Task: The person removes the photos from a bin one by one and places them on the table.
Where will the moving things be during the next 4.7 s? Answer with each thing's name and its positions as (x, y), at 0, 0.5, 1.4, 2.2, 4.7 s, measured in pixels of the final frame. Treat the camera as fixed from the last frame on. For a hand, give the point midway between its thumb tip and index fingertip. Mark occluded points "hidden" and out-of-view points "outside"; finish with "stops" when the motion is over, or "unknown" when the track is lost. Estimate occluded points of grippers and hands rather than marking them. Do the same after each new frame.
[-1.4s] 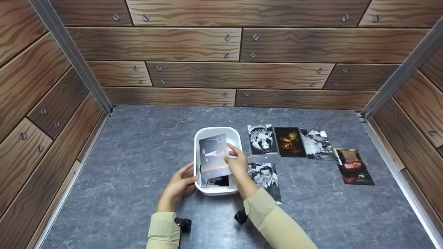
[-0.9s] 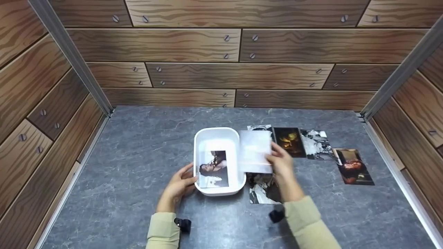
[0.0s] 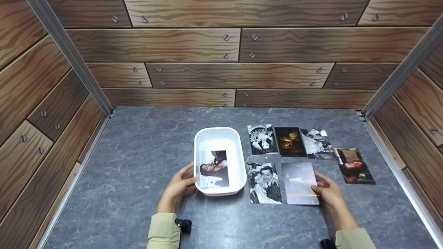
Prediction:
right hand: (313, 181) (318, 183) (268, 146) (228, 161) unknown

